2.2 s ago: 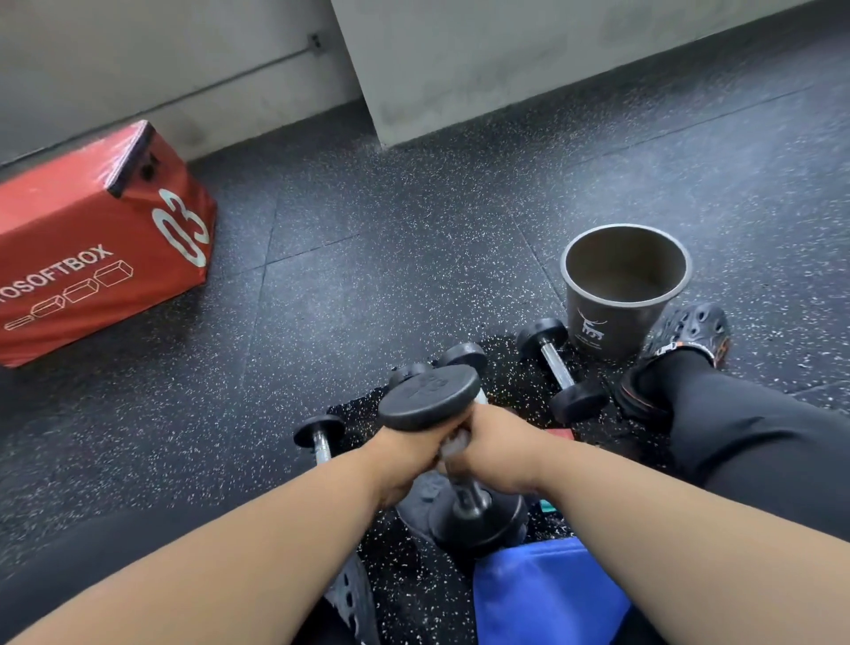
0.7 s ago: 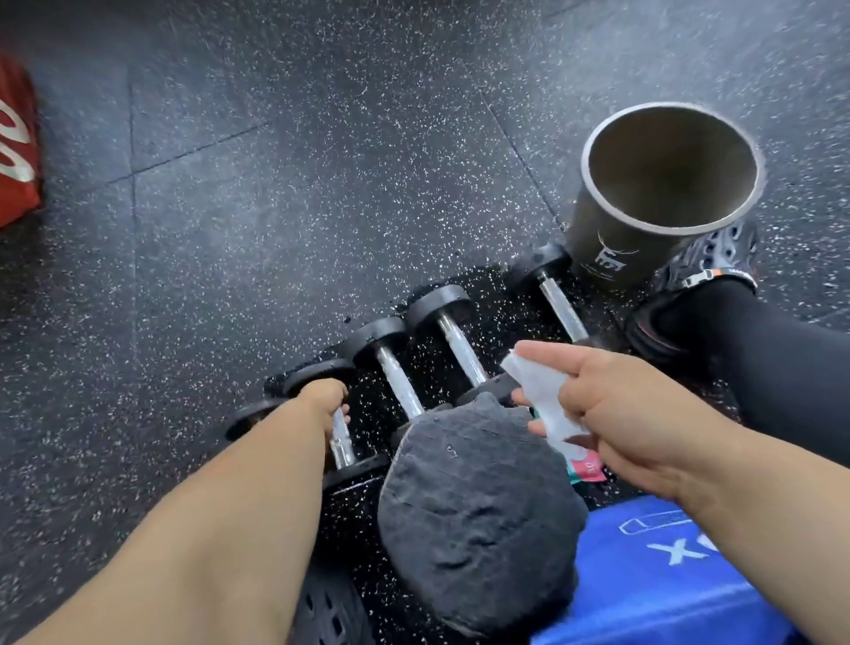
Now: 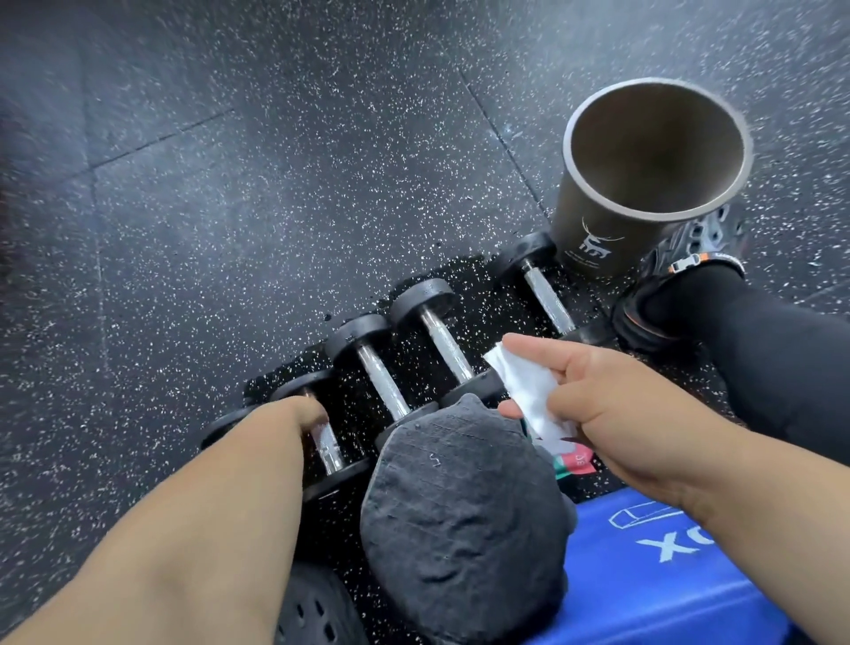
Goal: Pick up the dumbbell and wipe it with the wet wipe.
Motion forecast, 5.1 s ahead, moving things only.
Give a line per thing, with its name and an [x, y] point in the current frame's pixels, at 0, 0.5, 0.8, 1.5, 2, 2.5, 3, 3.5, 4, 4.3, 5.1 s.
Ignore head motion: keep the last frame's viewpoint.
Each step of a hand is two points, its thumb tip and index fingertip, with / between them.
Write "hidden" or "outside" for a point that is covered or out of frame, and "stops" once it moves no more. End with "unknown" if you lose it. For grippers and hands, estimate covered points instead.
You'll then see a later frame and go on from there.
thick-headed black dumbbell: [382, 382] [388, 388] [387, 383] [402, 378] hidden hidden hidden hidden hidden hidden hidden
white wet wipe: [529, 394] [539, 409] [540, 410] [555, 408] [603, 387] [583, 471] [528, 443] [512, 448] [516, 456] [485, 456] [424, 499]
left hand: [323, 418]/[315, 427] [384, 353]/[350, 308] [376, 353]/[357, 326] [356, 324]/[351, 307] [305, 313]/[295, 268] [505, 494]/[524, 407] [511, 504]/[529, 388] [497, 495]/[520, 403] [472, 484]/[501, 400] [481, 489]/[501, 400] [488, 497]/[451, 342]
right hand: [570, 426]/[504, 352] [563, 423]/[505, 367] [556, 417]/[505, 372] [581, 407]/[519, 355] [654, 403]/[584, 301] [626, 495]/[549, 370] [526, 454]/[531, 422] [493, 450]/[506, 409] [553, 453]/[506, 433] [474, 452]/[477, 435] [425, 500]/[410, 485]

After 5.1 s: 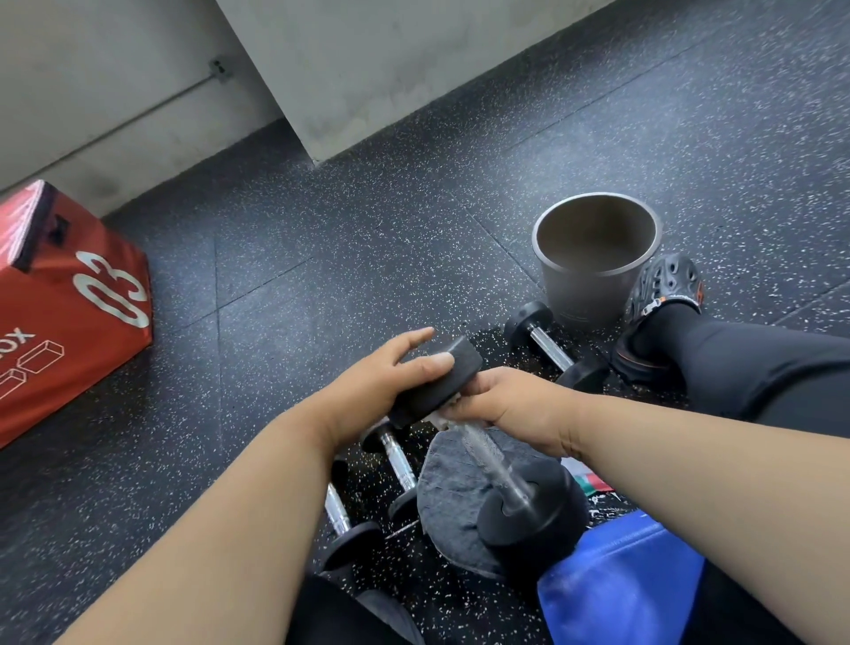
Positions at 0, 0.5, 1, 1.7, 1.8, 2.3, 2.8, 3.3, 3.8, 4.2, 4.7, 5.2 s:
white wet wipe: [442, 418] [459, 408] [473, 414] [476, 421] [479, 423] [443, 421] [456, 433] [460, 437] [453, 426] [455, 401] [456, 441] [452, 411]
left hand: [455, 367]/[446, 332] [448, 358]/[457, 370] [458, 353]/[458, 345] [456, 350]/[454, 347] [458, 352]/[453, 349] [457, 352]/[453, 338] [463, 360]/[466, 350] [475, 361]/[473, 347] [458, 352]/[459, 374] [464, 349]/[471, 378] [470, 353]/[461, 380] [463, 354]/[462, 382]
right hand: [442, 416]/[434, 411] [443, 435]/[461, 410] [473, 392]/[476, 405] [481, 406]/[459, 410] [477, 415]/[441, 406] [447, 402]/[439, 405] [437, 428]/[432, 422] [432, 435]/[429, 434] [441, 416]/[429, 418] [431, 425]/[440, 420] [440, 448]/[437, 453] [438, 434]/[441, 438]

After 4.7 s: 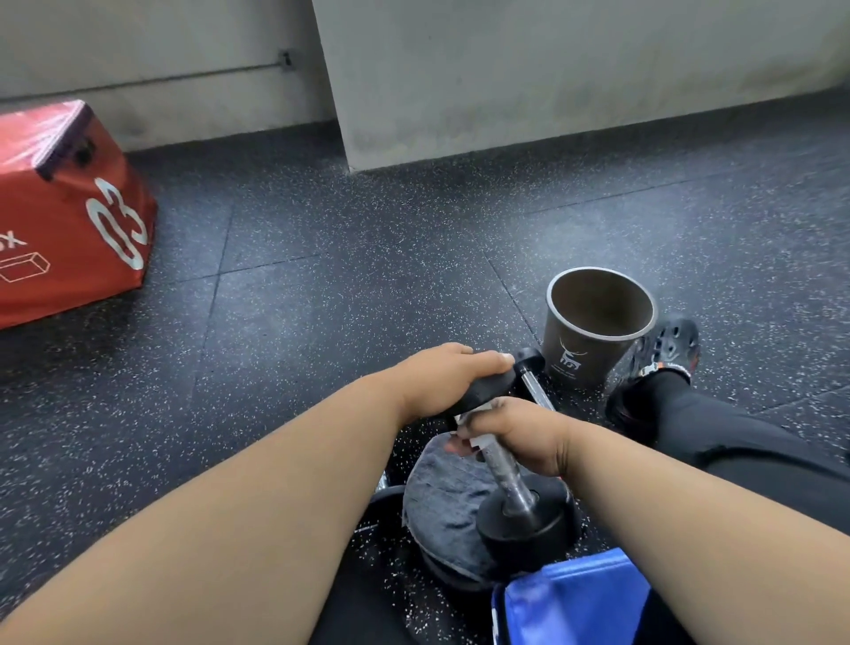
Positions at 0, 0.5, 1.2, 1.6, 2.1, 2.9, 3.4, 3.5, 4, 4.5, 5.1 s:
thick-headed black dumbbell: [498, 461] [498, 462] [502, 458] [504, 460] [500, 473] [509, 462] [506, 450] stops
white wet wipe: [478, 434] [474, 409] [476, 426] [475, 430] [474, 428] [481, 438] [484, 424] [488, 423] [500, 444] [486, 425] [490, 435]
left hand: [519, 358]/[491, 384] [512, 357]/[490, 386] [498, 360]/[494, 385] [525, 356]/[502, 376] [516, 362]/[487, 365] [519, 361]/[506, 384] [517, 351]/[508, 379] [522, 351]/[507, 376] [531, 356]/[506, 352] [516, 347]/[511, 378] [518, 353]/[505, 374]
right hand: [461, 437]/[459, 440] [458, 426]/[459, 431] [458, 433]/[453, 439] [457, 421]/[464, 426] [453, 431]/[459, 447] [454, 432]/[449, 432] [463, 449]/[472, 449] [465, 449]/[464, 448] [472, 441]/[461, 452] [471, 439]/[493, 445] [471, 462]/[469, 475]

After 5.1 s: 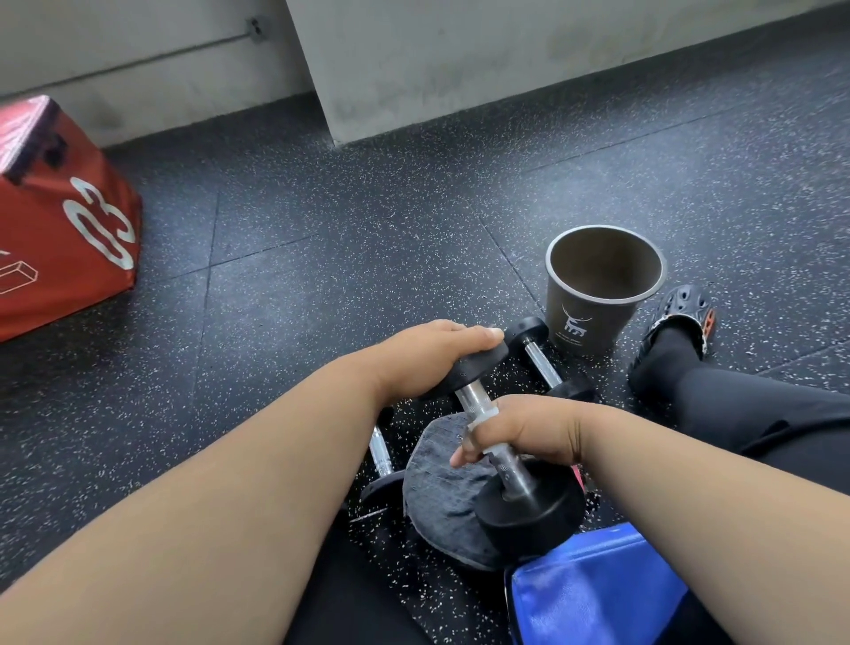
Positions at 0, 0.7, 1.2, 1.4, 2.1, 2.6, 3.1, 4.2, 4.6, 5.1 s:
white wet wipe: [483, 422] [488, 432] [465, 424] [474, 438] [483, 427] [484, 424] [488, 438] [500, 455] [506, 465] [488, 462]
left hand: [505, 334]/[494, 356] [504, 335]/[486, 360] [501, 334]/[486, 364] [496, 334]/[480, 363] [494, 331]/[483, 362] [507, 334]/[489, 365] [507, 342]/[480, 361] [502, 331]/[485, 347] [506, 335]/[473, 329] [512, 340]/[475, 333]
right hand: [464, 452]/[463, 465] [463, 463]/[470, 449] [446, 434]/[455, 418] [453, 442]/[459, 429] [462, 447]/[468, 397] [483, 456]/[473, 395] [474, 471]/[465, 409] [483, 467]/[527, 451] [495, 470]/[524, 455] [507, 476]/[467, 437]

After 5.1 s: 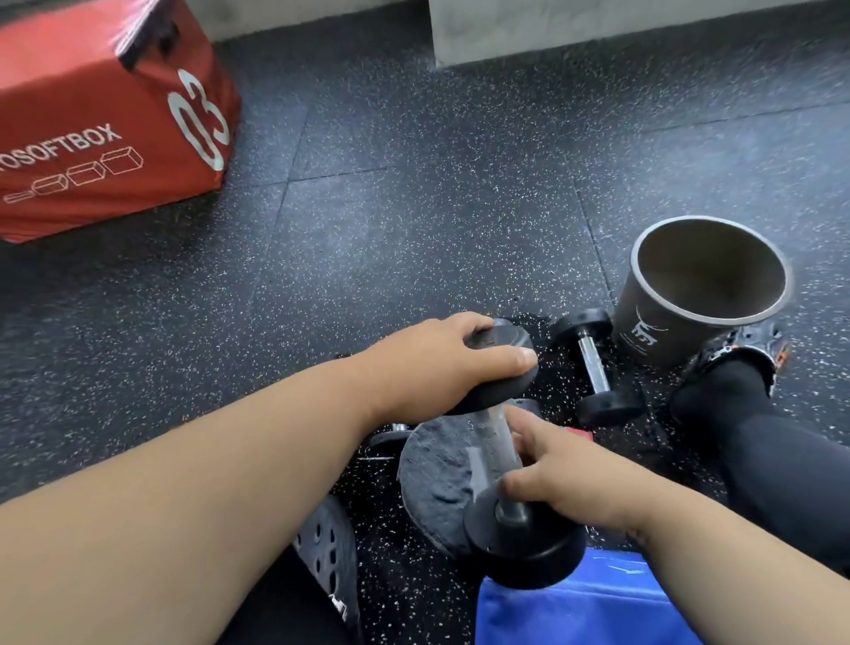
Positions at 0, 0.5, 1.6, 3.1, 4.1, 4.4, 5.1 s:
white wet wipe: [479, 471] [514, 472] [508, 497] [508, 517] [507, 496] [509, 503] [499, 490]
left hand: [538, 355]/[507, 328] [553, 364]/[511, 328] [559, 356]/[516, 321] [560, 353]/[515, 318] [561, 356]/[518, 322] [565, 358]/[519, 323] [558, 356]/[515, 320]
right hand: [495, 493]/[467, 437] [501, 505]/[497, 458] [506, 499]/[536, 478] [515, 509]/[494, 465] [526, 512]/[522, 463] [504, 511]/[503, 461] [508, 514]/[482, 447]

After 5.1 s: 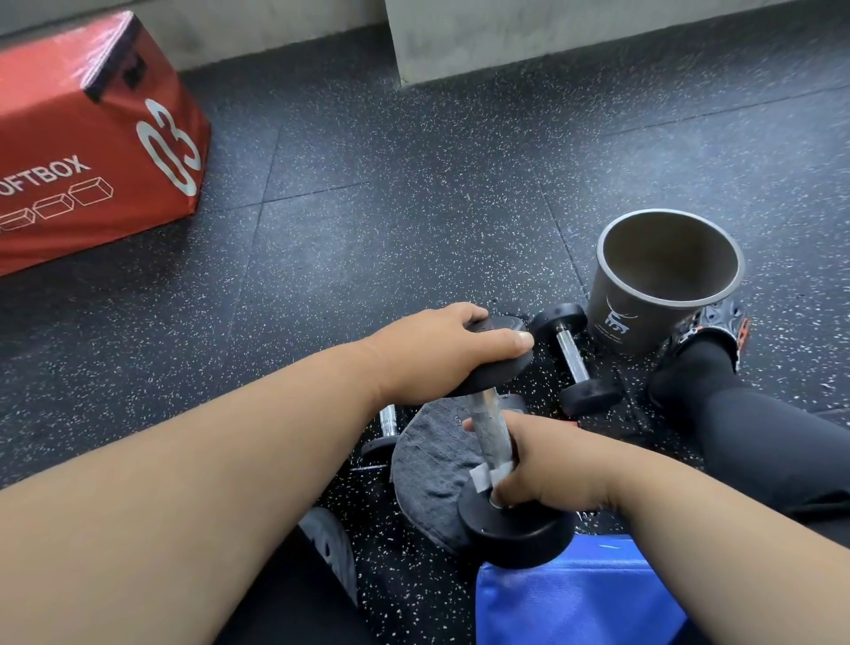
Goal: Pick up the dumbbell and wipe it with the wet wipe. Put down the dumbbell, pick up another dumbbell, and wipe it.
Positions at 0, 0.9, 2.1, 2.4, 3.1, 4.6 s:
thick-headed black dumbbell: [493, 439] [494, 442] [493, 441] [488, 436] [494, 429] [419, 301]
white wet wipe: [487, 476] [502, 488] [512, 484] [527, 441] [526, 438] [557, 381]
left hand: [529, 338]/[490, 312] [526, 338]/[487, 314] [524, 335]/[489, 310] [520, 328]/[493, 321] [527, 344]/[527, 295] [432, 245]/[429, 255]
right hand: [497, 498]/[469, 437] [519, 500]/[498, 464] [502, 499]/[469, 445] [531, 450]/[490, 415] [482, 423]/[474, 409] [549, 389]/[520, 352]

